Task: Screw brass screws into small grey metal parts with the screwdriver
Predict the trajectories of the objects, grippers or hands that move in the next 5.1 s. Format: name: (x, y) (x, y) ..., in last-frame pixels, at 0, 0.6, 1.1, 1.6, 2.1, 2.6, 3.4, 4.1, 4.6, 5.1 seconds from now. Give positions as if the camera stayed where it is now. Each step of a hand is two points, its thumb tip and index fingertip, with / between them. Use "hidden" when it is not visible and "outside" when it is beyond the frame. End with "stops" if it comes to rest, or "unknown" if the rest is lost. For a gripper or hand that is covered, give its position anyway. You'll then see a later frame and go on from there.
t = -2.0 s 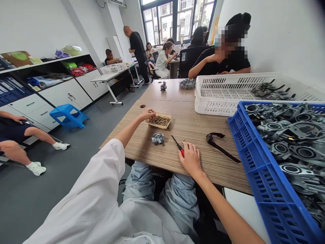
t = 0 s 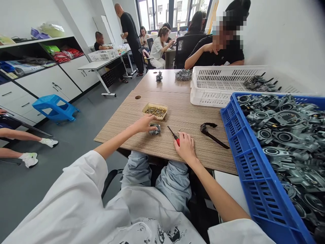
red-handled screwdriver: (175, 137) (181, 131) (180, 139) (180, 143) (178, 144) (180, 144) (180, 144) stops
left hand: (157, 129)/(157, 122) (160, 133)/(159, 126) (160, 136)/(159, 128) (157, 136)/(158, 127) (157, 136)/(158, 127) (160, 139)/(160, 129) (158, 133)/(160, 129) stops
right hand: (176, 140)/(178, 133) (182, 135)/(181, 135) (183, 143)/(182, 142) (181, 146)/(182, 145) (180, 148)/(180, 145) (180, 147)/(181, 146) (181, 145)/(183, 146) stops

